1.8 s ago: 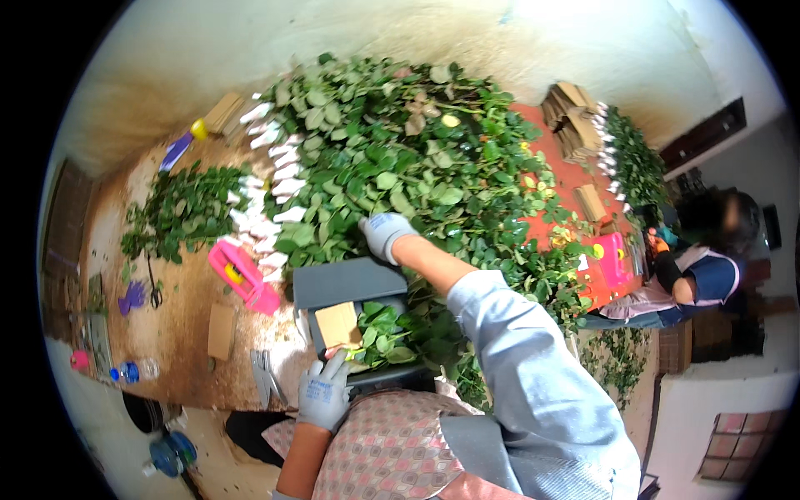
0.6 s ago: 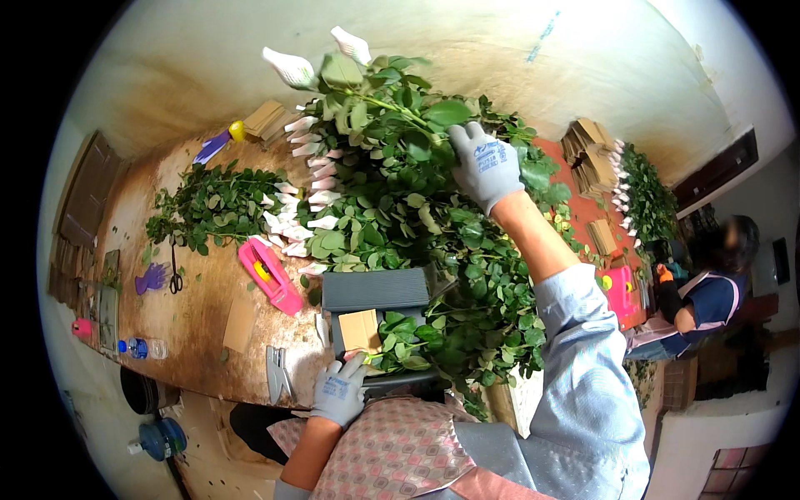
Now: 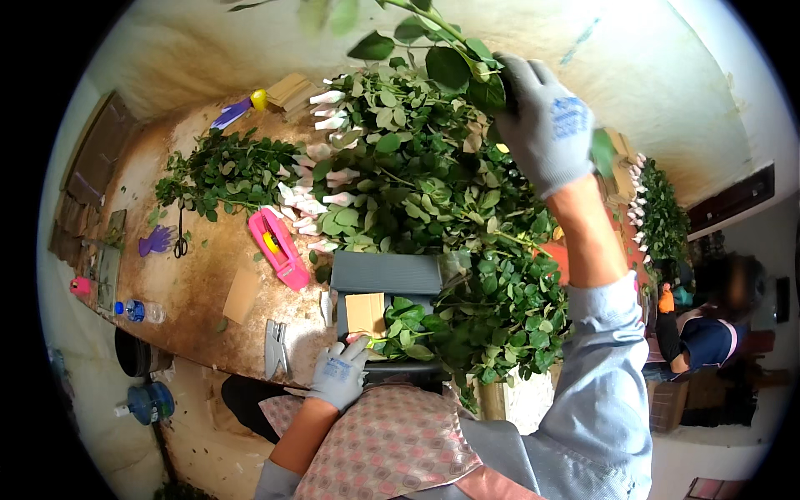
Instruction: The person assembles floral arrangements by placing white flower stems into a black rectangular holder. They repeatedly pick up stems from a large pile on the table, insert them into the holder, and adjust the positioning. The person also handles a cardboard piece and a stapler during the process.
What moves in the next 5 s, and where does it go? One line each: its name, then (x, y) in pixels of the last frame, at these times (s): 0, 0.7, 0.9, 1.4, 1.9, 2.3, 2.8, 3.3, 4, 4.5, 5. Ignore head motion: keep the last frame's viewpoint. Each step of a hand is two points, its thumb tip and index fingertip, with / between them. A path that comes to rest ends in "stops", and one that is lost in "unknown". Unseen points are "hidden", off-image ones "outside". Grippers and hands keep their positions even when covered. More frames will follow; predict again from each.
leafy rose stem: (440, 31) (467, 226) (456, 313) (435, 318) (436, 326) (428, 330) (429, 323) (435, 326) (425, 322) (425, 322) hidden
leafy rose stem: hidden hidden hidden hidden hidden (404, 211) (404, 211) (404, 211) (423, 213) (424, 184) (449, 305)
white mesh bud sleeve: (345, 134) (365, 229) (348, 332) (360, 320) (359, 324) (359, 322) (289, 353) (301, 343) stops
white mesh bud sleeve: hidden hidden hidden hidden hidden (344, 199) (344, 199) (344, 199) (349, 200) (306, 187) (370, 304)
left hand: (360, 374)/(366, 355) (362, 370)/(370, 354) (364, 371)/(370, 353) (365, 369)/(370, 354) (370, 373)/(371, 355) (345, 329)/(346, 321) (304, 324)/(299, 320) (368, 377)/(370, 339) (363, 371)/(371, 337) (360, 368)/(370, 335) (367, 370)/(371, 339)
right hand: (502, 100)/(499, 64) (540, 250)/(532, 236) (512, 311)/(507, 304) (462, 320)/(462, 304) (383, 323)/(377, 314) (382, 319)/(370, 310) (382, 320)/(370, 309) (375, 324)/(373, 318) (440, 221)/(445, 208) (524, 199)/(516, 178) (525, 318)/(524, 301)

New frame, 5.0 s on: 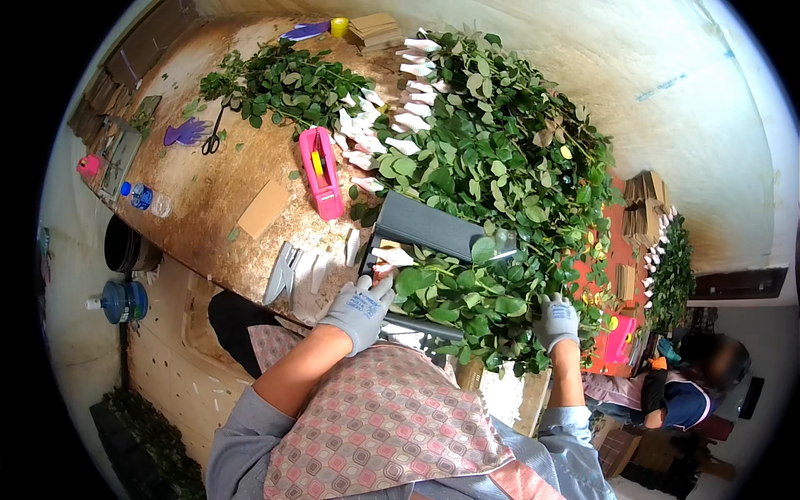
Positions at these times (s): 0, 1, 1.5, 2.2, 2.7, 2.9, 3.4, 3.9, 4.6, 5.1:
leafy rose stem: (469, 281) (456, 281) (456, 277) (452, 284) (452, 284) (452, 284) (452, 284) hidden hidden hidden
leafy rose stem: hidden hidden hidden (449, 205) (441, 210) (437, 207) (486, 178) (463, 273) stops
white mesh bud sleeve: (394, 256) (377, 258) hidden hidden hidden hidden hidden hidden hidden hidden
white mesh bud sleeve: hidden hidden hidden (387, 181) (367, 184) (365, 187) (392, 138) (394, 246) (387, 242) hidden
left hand: (376, 322)/(389, 292) (362, 261)/(371, 247) (344, 266)/(346, 249) (380, 300)/(389, 276) (379, 299)/(390, 274) (378, 300)/(389, 275) (381, 300)/(391, 274) (387, 302)/(397, 277) (369, 258)/(376, 236) (331, 250)/(328, 241)
right hand: (539, 315)/(542, 299) (407, 267)/(405, 255) (405, 264)/(404, 255) (442, 237)/(443, 226) (461, 226)/(458, 217) (462, 221)/(460, 216) (563, 200)/(559, 186) (520, 290)/(518, 285) (409, 259)/(412, 251) (412, 255)/(412, 246)

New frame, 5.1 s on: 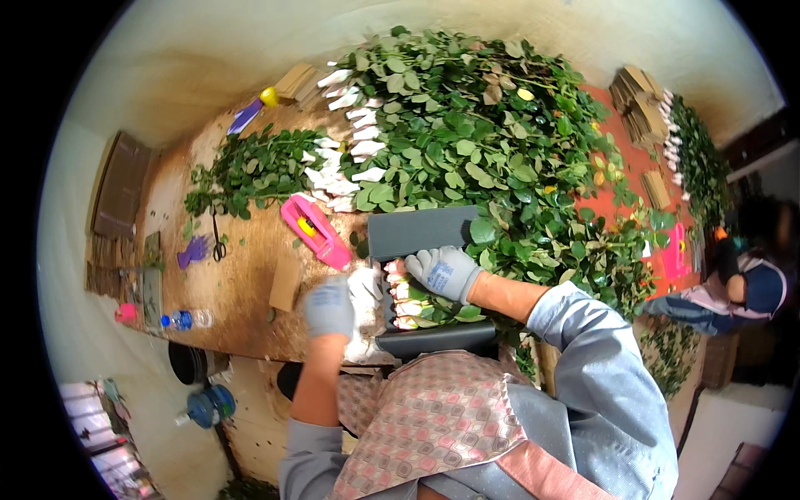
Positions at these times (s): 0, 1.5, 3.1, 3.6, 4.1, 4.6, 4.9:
left hand: (352, 295)/(347, 288) (408, 284)/(386, 271) (427, 312)/(412, 275) (421, 312)/(411, 273) (352, 319)/(341, 298) (360, 334)/(361, 323) (361, 312)/(364, 304)
right hand: (423, 268)/(419, 260) (433, 281)/(415, 258) (435, 285)/(436, 273) (497, 263)/(505, 259) (499, 269)/(503, 247) (473, 288)/(475, 269) (477, 285)/(479, 266)

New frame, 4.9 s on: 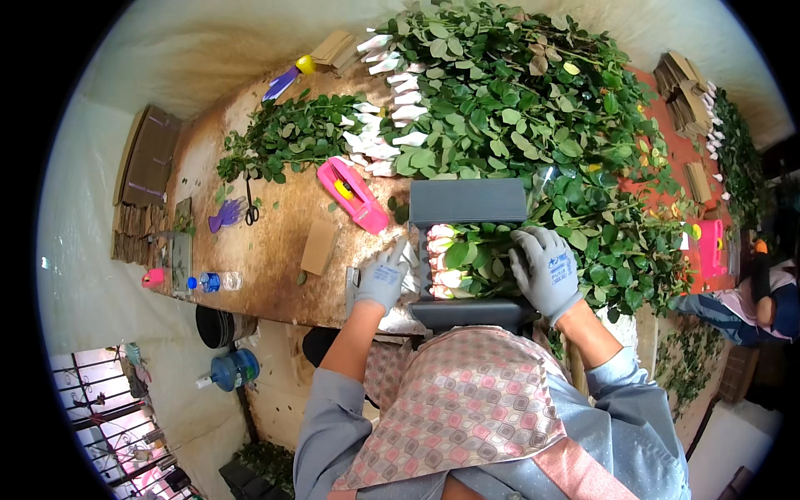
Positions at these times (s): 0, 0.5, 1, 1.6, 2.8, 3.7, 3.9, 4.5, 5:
black corrugated wrapper: (469, 227) (469, 227) (469, 227) (470, 263) (477, 270) (466, 300) (473, 260) (471, 235) (471, 233)
bunch of white mesh sleeves: (402, 265) (307, 292) hidden hidden hidden hidden hidden hidden hidden
left hand: (394, 279)/(397, 271) (315, 303)/(309, 293) (309, 373)/(290, 363) (459, 311)/(460, 298) (453, 273)/(433, 241) (406, 323)/(390, 294) (455, 279)/(462, 257) (467, 284)/(464, 274) (453, 286)/(456, 268)
right hand: (516, 255)/(519, 236) (467, 285)/(463, 264) (458, 274)/(456, 267) (462, 275)/(465, 264) (467, 272)/(463, 245) (494, 273)/(490, 264) (494, 215)/(496, 205) (466, 250)/(454, 229) (466, 255)/(454, 232)

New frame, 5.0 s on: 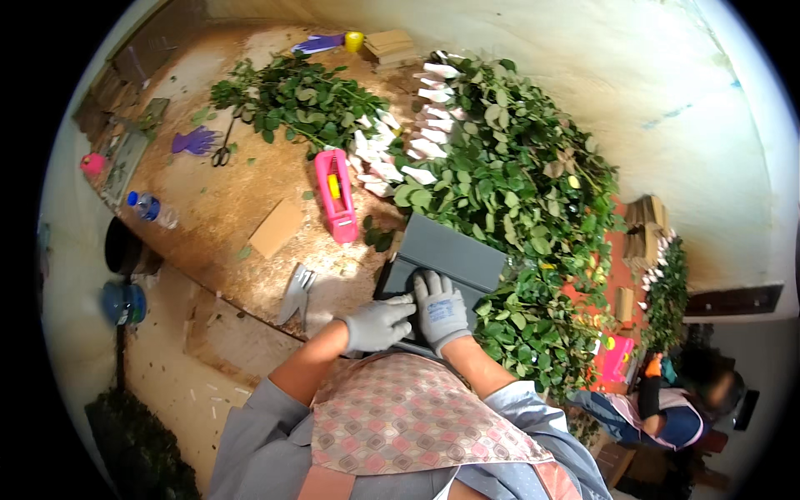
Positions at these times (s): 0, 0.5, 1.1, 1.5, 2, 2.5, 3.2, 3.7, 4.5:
leafy rose stem: hidden hidden hidden hidden hidden hidden hidden (489, 200) (686, 128)
brown cardboard piece: (275, 227) (284, 220) (269, 207) (262, 198) (409, 301) (417, 303) (406, 296) stops
left hand: (407, 326)/(411, 310) (286, 240)/(264, 206) (277, 229)/(252, 198) (270, 216)/(245, 186) (401, 305)/(409, 297) (396, 301)/(396, 294) (392, 342)/(405, 322) (385, 342)/(400, 322) (391, 345)/(400, 323)
right hand: (423, 302)/(421, 276) (421, 298)/(416, 273) (423, 298)/(419, 276) (419, 294)/(416, 276) (423, 302)/(422, 278) (428, 287)/(437, 304) (436, 261)/(444, 255) (496, 202)/(496, 195) (663, 160)/(669, 135)

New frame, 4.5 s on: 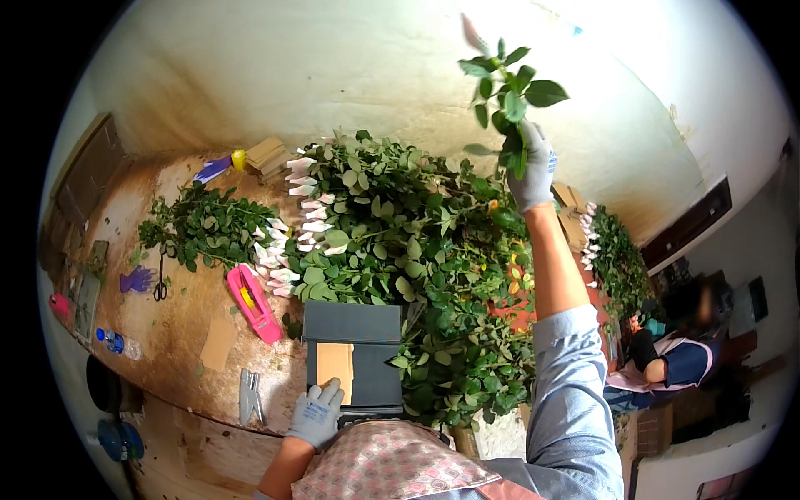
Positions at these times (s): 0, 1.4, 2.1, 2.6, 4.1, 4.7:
leafy rose stem: (510, 106) (401, 375) (399, 407) (394, 403) (401, 398) (401, 398)
leafy rose stem: hidden hidden hidden hidden (408, 267) (423, 201)
white mesh bud sleeve: (472, 32) (331, 357) (327, 401) (224, 404) hidden hidden
left hand: (338, 416)/(339, 395) (342, 413)/(343, 402) (304, 398)/(300, 395) (309, 420)/(309, 404) (338, 418)/(340, 406) (338, 414)/(341, 401)
right hand: (503, 148)/(495, 123) (350, 371)/(348, 355) (353, 397)/(342, 390) (348, 400)/(338, 394) (419, 273)/(417, 260) (455, 216)/(451, 199)

